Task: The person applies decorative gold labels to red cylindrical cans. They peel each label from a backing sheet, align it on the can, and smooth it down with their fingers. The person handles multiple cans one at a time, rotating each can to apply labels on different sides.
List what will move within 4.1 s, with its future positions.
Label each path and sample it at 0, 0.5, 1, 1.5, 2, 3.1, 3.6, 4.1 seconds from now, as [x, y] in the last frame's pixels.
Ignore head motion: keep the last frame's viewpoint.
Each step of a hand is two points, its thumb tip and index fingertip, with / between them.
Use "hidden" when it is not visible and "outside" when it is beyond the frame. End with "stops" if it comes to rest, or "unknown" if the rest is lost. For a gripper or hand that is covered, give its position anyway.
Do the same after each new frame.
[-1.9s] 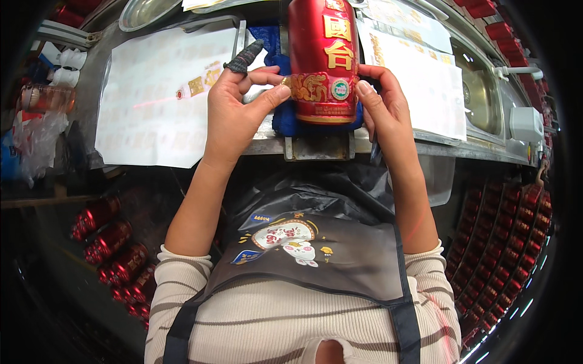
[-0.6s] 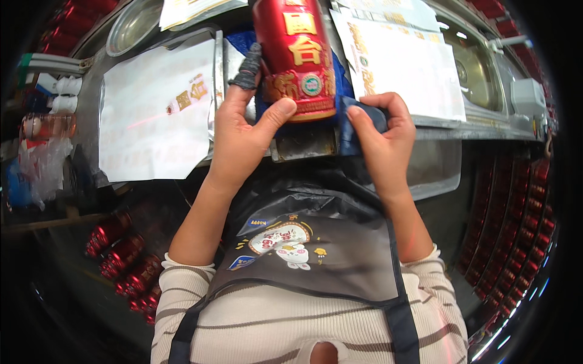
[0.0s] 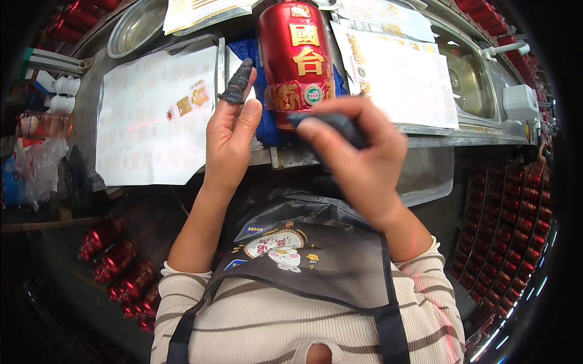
blue rubber scraper: [328, 126] [372, 112] [331, 171] [364, 135] [358, 106] [349, 109] [325, 108] [331, 77]
left hand: [257, 98]/[253, 69] [314, 136]/[283, 64] [308, 135]/[271, 69] [311, 128]/[281, 57] [288, 85]/[273, 58] [303, 90]/[272, 54] [291, 73]/[275, 50] [284, 92]/[268, 61]
right hand: [303, 127]/[314, 111] [367, 92]/[367, 81] [333, 149]/[348, 85] [366, 125]/[363, 97] [347, 111]/[362, 94] [336, 111]/[346, 95] [329, 133]/[320, 119] [329, 71]/[332, 55]

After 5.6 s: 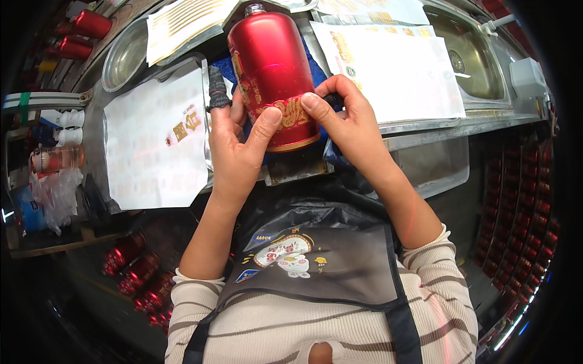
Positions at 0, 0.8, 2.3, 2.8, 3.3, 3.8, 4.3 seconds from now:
red bottle with gold lettering: [273, 80] [273, 79] [276, 77] [273, 79] [273, 79] [270, 82] [272, 65]
blue rubber scraper: [335, 153] [340, 155] [334, 120] [331, 115] [320, 119] [325, 122] [272, 136]
left hand: [276, 107]/[249, 78] [284, 109]/[252, 81] [301, 147]/[247, 85] [302, 145]/[261, 89] [282, 141]/[278, 109] [295, 137]/[249, 81] [292, 127]/[248, 64]
right hand: [307, 97]/[315, 98] [309, 100]/[316, 97] [331, 109]/[342, 97] [332, 102]/[342, 92] [321, 129]/[321, 114] [328, 134]/[319, 113] [284, 163]/[276, 159]

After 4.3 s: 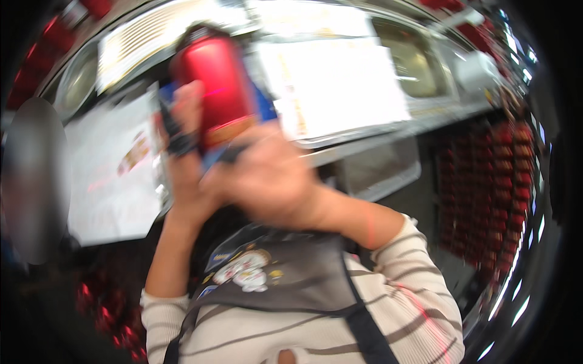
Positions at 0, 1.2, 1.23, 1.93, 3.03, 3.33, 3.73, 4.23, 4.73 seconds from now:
red bottle with gold lettering: [215, 89] [211, 102] [211, 102] [218, 102] [216, 104] [217, 105] [234, 94] [171, 249] [176, 350]
blue rubber scraper: [217, 158] hidden hidden [269, 208] hidden hidden hidden hidden hidden
left hand: [236, 147]/[193, 90] [212, 160]/[187, 129] [213, 161]/[189, 130] [236, 168]/[212, 146] [244, 171]/[220, 143] [221, 180]/[197, 162] [214, 35]/[213, 39] [120, 246]/[119, 243] [168, 359]/[173, 363]
right hand: [231, 183]/[222, 179] [238, 167]/[254, 124] [238, 166]/[254, 123] [247, 167]/[266, 122] [268, 186]/[272, 150] [285, 168]/[291, 134] [245, 150]/[253, 72] [238, 218]/[183, 172] [199, 170]/[156, 138]

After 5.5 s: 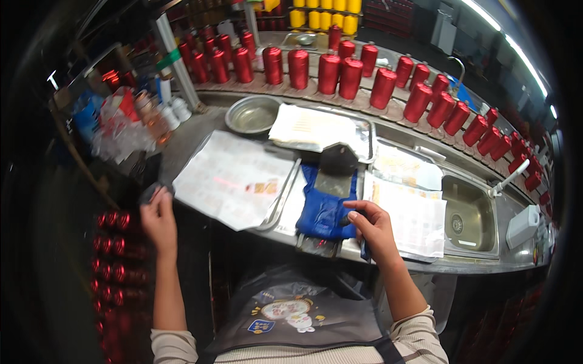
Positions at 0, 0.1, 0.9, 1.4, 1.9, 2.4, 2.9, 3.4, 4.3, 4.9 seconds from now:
blue rubber scraper: [365, 248] [378, 249] hidden hidden hidden hidden [370, 245] [364, 168] [360, 262] [360, 264]
plain red bottle: hidden hidden [296, 66] [335, 175] [335, 202] [333, 190] stops
left hand: [161, 197]/[157, 194] [232, 130]/[223, 124] [288, 43]/[286, 43] [328, 125]/[334, 130] [348, 186]/[330, 174] [325, 161]/[304, 156] [272, 130]/[261, 126] [337, 124]/[336, 113] [314, 226]/[311, 220] [317, 224]/[317, 206]
right hand: [348, 219]/[344, 209] [367, 218]/[363, 209] [379, 209]/[379, 201] [325, 219]/[350, 179] [329, 250]/[356, 210] [346, 246]/[362, 207] [365, 217]/[375, 194] [353, 143]/[349, 122] [350, 231]/[353, 234] [352, 232]/[355, 235]

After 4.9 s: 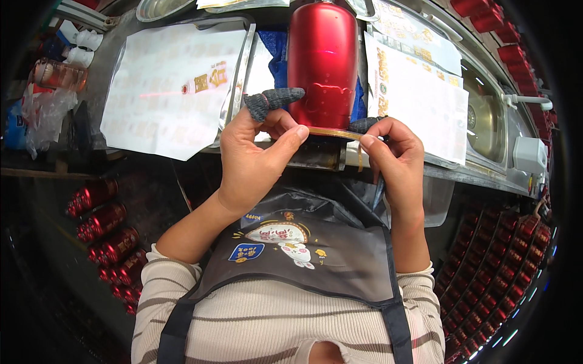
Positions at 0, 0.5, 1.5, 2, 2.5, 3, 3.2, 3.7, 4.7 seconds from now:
blue rubber scraper: [378, 193] [377, 190] [378, 203] [375, 211] [363, 217] [378, 207] [378, 207] [374, 198] hidden
left hand: [302, 129]/[297, 98] [284, 127]/[276, 103] [300, 120]/[284, 83] [307, 125]/[292, 83] [308, 126]/[295, 88] [297, 125]/[291, 92] [305, 127]/[294, 90] [306, 148]/[297, 114] [304, 157]/[297, 143]
right hand: [363, 137]/[367, 142] [362, 138]/[367, 144] [369, 143]/[376, 148] [367, 149]/[375, 153] [355, 158]/[364, 161] [373, 148]/[379, 153] [372, 147]/[378, 152] [369, 141]/[375, 148] [363, 137]/[367, 143]

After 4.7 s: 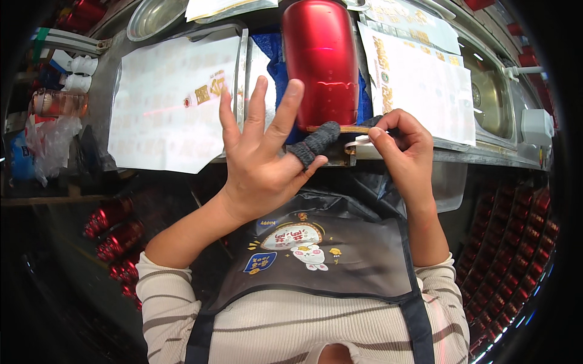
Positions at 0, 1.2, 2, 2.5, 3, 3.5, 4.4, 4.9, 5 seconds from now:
blue rubber scraper: hidden [391, 178] [401, 185] [390, 179] [402, 187] [394, 177] [391, 177] [386, 184] [391, 186]
thin gold label strip: [349, 129] [356, 128] [345, 131] [347, 129] [341, 132] [338, 128] [352, 129] [332, 132] [336, 130]
left hand: [314, 157]/[305, 144] [314, 144]/[333, 129] [301, 152]/[298, 133] [331, 131]/[345, 93] [306, 160]/[292, 137] [330, 146]/[347, 128] [321, 148]/[328, 128] [307, 157]/[292, 125] [307, 158]/[294, 134]

